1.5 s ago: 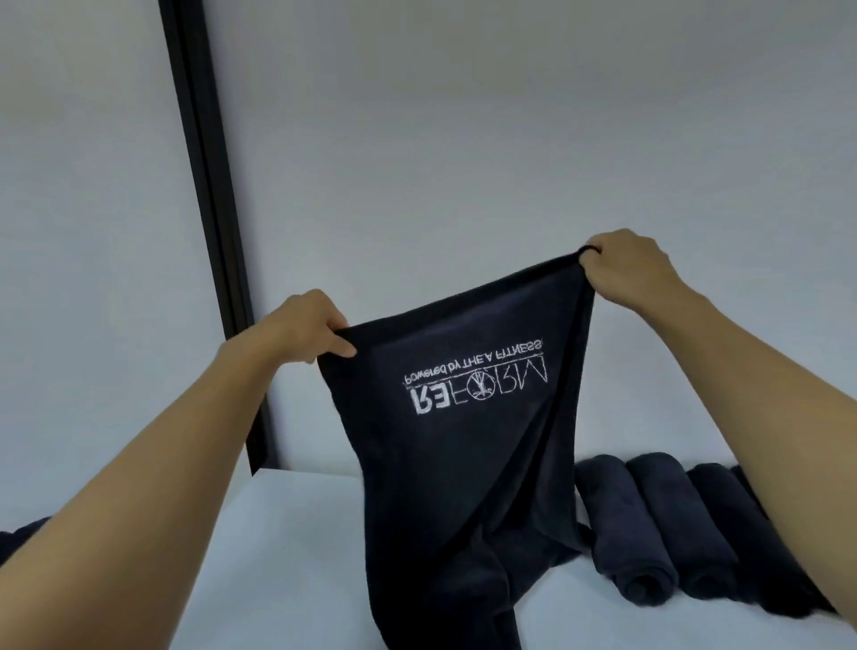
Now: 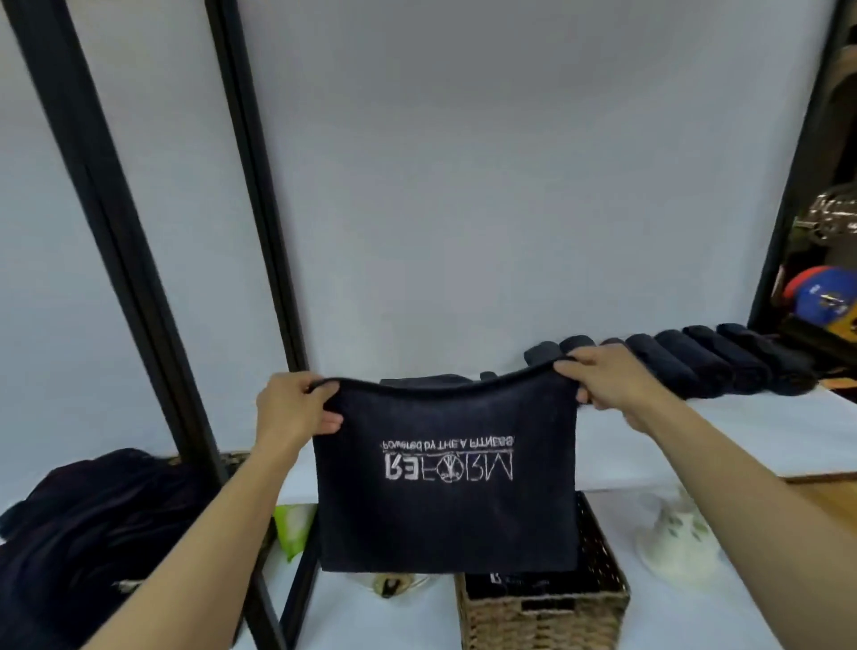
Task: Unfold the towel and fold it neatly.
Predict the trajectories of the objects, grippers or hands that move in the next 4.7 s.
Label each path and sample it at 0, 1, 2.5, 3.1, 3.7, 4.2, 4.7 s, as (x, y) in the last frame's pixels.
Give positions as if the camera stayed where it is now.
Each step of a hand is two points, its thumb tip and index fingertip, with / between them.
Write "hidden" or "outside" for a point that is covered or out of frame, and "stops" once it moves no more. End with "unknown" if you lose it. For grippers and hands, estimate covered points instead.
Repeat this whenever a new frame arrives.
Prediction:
navy towel with white logo: (449, 476) (449, 442) (449, 463) (443, 478) (431, 373) (416, 249) (418, 407)
left hand: (332, 385)/(332, 386) (394, 473)/(384, 457) (349, 482)/(345, 482) (336, 542)/(327, 525) (337, 314)/(331, 304) (327, 181)/(328, 176) (313, 461)/(320, 450)
right hand: (560, 367)/(559, 379) (517, 459)/(515, 442) (560, 476)/(553, 473) (534, 572)/(536, 578) (529, 292)/(527, 279) (516, 173)/(514, 160) (535, 389)/(520, 386)

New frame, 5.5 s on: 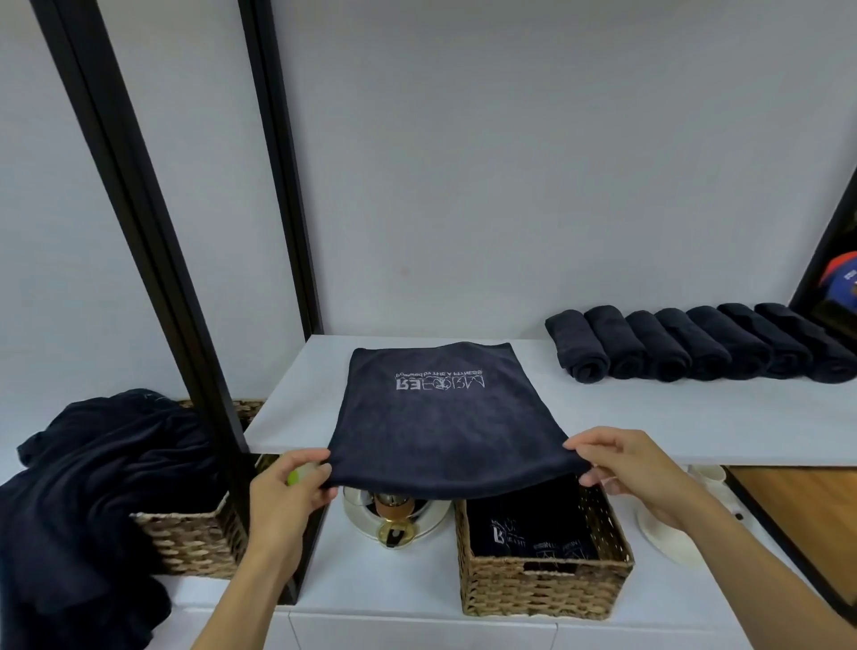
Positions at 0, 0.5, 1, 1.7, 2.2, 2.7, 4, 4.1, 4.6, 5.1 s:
navy towel with white logo: (445, 421) (445, 377) (437, 383) (450, 380) (424, 384) (424, 382) (417, 380) stops
left hand: (325, 471)/(328, 458) (344, 344)/(347, 338) (360, 341)/(353, 340) (372, 376)/(378, 374) (391, 484)/(417, 441) (403, 420)/(405, 414) (381, 415)/(378, 414) (376, 421)/(376, 420) (375, 417)/(362, 414) (378, 435)/(380, 424)
right hand: (580, 450)/(566, 451) (540, 337)/(541, 331) (498, 333)/(504, 329) (480, 359)/(492, 351) (454, 420)/(450, 404) (466, 433)/(455, 424) (469, 426)/(458, 419) (467, 421)/(454, 411) (467, 426)/(457, 428) (455, 424)/(449, 414)

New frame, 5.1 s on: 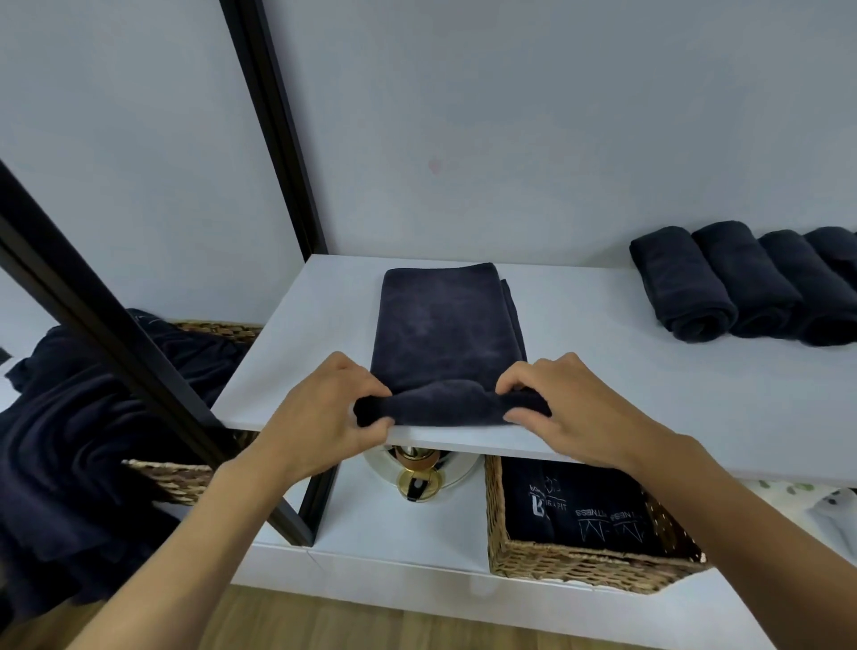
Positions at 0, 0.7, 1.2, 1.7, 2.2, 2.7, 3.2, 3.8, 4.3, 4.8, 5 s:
navy towel with white logo: (446, 351) (447, 343) (448, 333) (448, 325) (448, 311) (442, 301) (430, 286) (431, 264) (574, 267) (632, 280) (628, 278)
left hand: (392, 421)/(394, 405) (401, 404)/(394, 373) (394, 345)/(404, 346) (406, 355)/(390, 328) (408, 337)/(403, 309) (405, 295)/(404, 296) (403, 263)/(403, 278) (421, 246)/(415, 243) (565, 235)/(561, 215) (624, 259)/(629, 244) (620, 264)/(611, 250)
right hand: (502, 410)/(494, 394) (497, 399)/(492, 366) (498, 336)/(495, 331) (481, 325)/(486, 322) (477, 313)/(477, 303) (472, 301)/(472, 291) (457, 280)/(460, 268) (440, 267)/(447, 246) (573, 248)/(590, 249) (641, 259)/(652, 260) (644, 260)/(648, 265)

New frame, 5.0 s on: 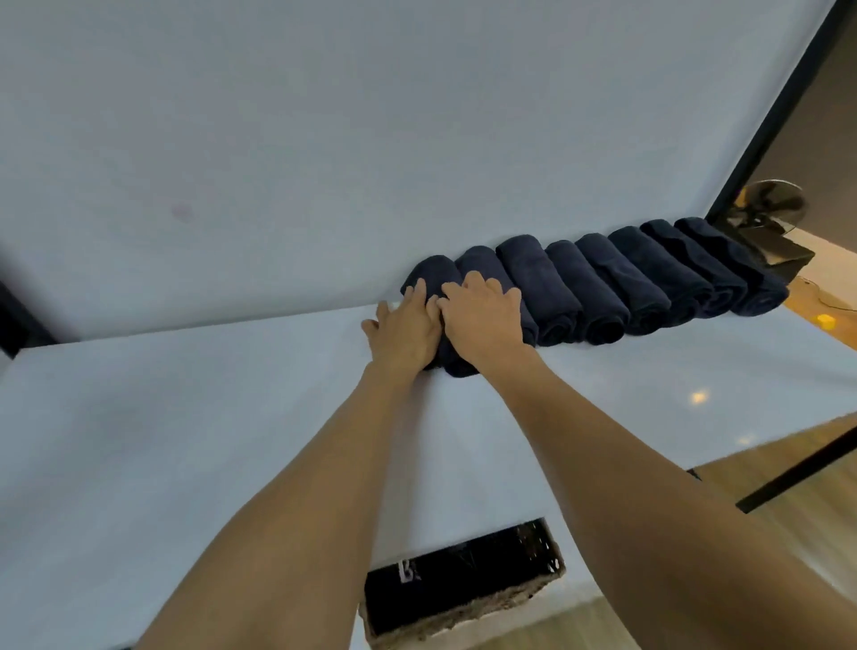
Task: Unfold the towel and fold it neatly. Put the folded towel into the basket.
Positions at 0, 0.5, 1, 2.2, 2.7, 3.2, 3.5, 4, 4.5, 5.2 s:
navy towel with white logo: (439, 311) (440, 311) (440, 311) (440, 311) (440, 311) (440, 311) (440, 311) (440, 311) (455, 303) (213, 211)
wicker basket with towels: (462, 583) (462, 583) (464, 563) outside hidden outside (193, 463) (168, 442) stops
left hand: (427, 298)/(419, 282) (395, 479)/(392, 459) (392, 635)/(376, 611) outside unknown
right hand: (447, 294)/(454, 295) (471, 458)/(451, 424) (537, 569)/(518, 558) outside unknown

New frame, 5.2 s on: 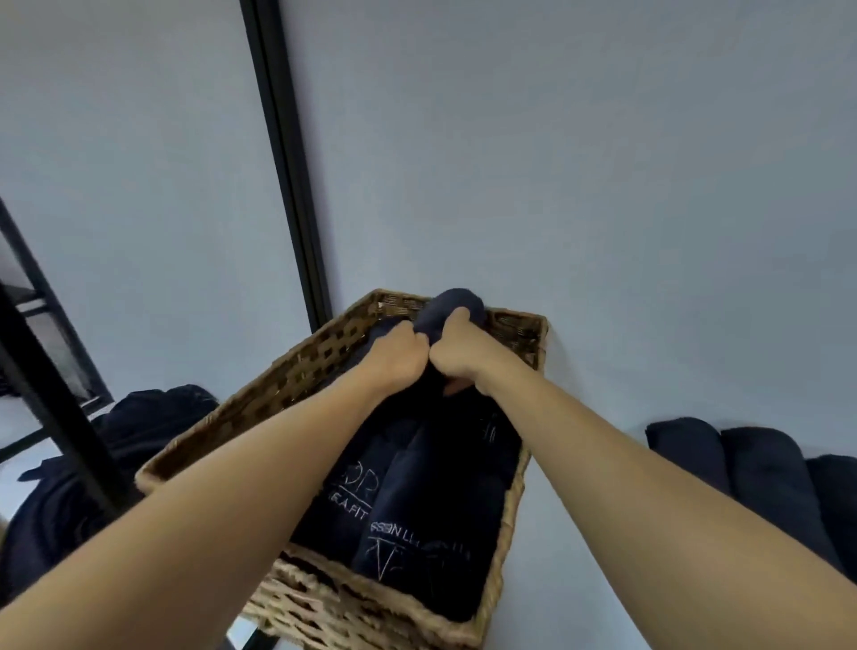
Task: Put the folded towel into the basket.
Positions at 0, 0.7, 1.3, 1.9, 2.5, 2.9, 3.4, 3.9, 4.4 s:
navy towel with white logo: (442, 342) (425, 373) stops
rolled navy towel: (691, 456) (691, 456) (670, 484) (478, 365) (486, 380) stops
rolled navy towel: (774, 485) (774, 485) (774, 485) (774, 485) (774, 485) (757, 524) (731, 455) (378, 406) (371, 463)
left hand: (415, 333)/(414, 343) (519, 321)/(512, 316) (687, 446)/(658, 458) (476, 348)/(473, 358) (445, 385)/(443, 365) (731, 433)/(719, 441) (774, 417)/(726, 434) (411, 368)/(406, 383) (350, 466)/(351, 463)
right hand: (431, 350)/(462, 303) (555, 317)/(546, 286) (689, 463)/(702, 460) (474, 367)/(485, 333) (460, 404)/(473, 392) (741, 446)/(745, 433) (751, 435)/(770, 417) (371, 377)/(436, 329) (355, 502)/(373, 495)

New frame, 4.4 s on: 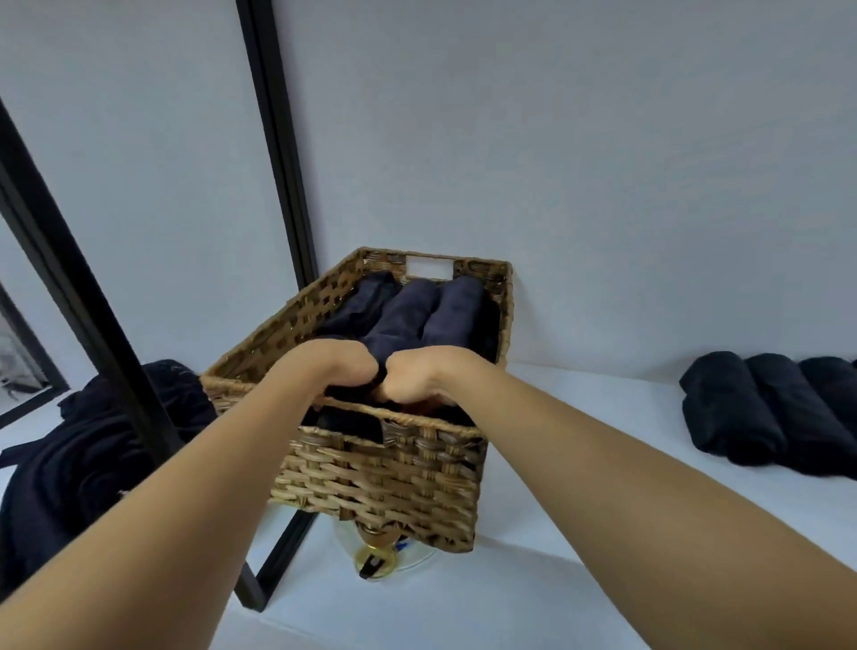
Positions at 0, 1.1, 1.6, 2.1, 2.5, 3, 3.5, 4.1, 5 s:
rolled navy towel: (731, 406) (714, 380) (442, 304) (437, 384) (435, 389) (443, 386) stops
rolled navy towel: (801, 413) (801, 413) (801, 413) (801, 413) (801, 413) (801, 413) (758, 404) (477, 220) (429, 287)
left hand: (366, 373)/(362, 377) (744, 353)/(724, 365) (479, 275)/(447, 280) (419, 400)/(426, 388) (428, 365)/(410, 359) (756, 342)/(746, 350) (786, 364)/(756, 383) (456, 189)/(467, 199) (419, 242)/(416, 231)
right hand: (375, 395)/(386, 395) (735, 351)/(736, 336) (436, 285)/(461, 253) (427, 399)/(441, 380) (428, 371)/(437, 338) (768, 343)/(772, 318) (772, 375)/(776, 384) (471, 180)/(494, 184) (454, 248)/(459, 253)

